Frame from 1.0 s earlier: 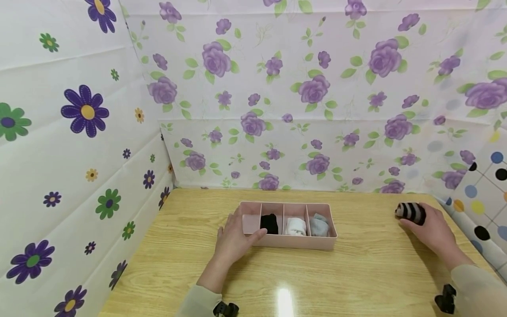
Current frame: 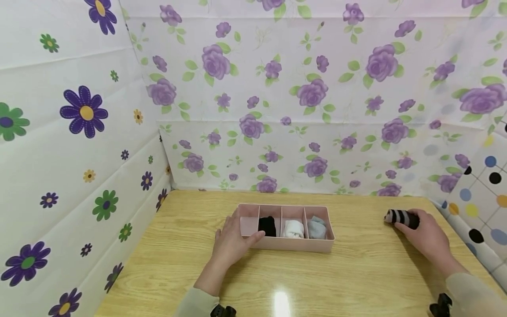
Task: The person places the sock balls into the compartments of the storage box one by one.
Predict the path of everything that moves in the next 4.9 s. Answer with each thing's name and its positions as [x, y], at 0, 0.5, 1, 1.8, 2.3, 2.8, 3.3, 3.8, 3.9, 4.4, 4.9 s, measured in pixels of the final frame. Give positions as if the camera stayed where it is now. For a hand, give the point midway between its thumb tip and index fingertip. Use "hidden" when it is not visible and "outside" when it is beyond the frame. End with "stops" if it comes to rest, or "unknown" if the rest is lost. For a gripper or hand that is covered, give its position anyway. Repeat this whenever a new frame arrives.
dark brown and gray striped sock ball: [402, 218] [386, 211] [361, 203] [318, 203] [295, 204] [276, 204] [265, 206] [259, 210] [257, 211] [249, 219] [249, 219]
right hand: [396, 215] [379, 207] [355, 201] [315, 201] [292, 202] [274, 201] [262, 202] [256, 203] [255, 203] [253, 206] [266, 205]

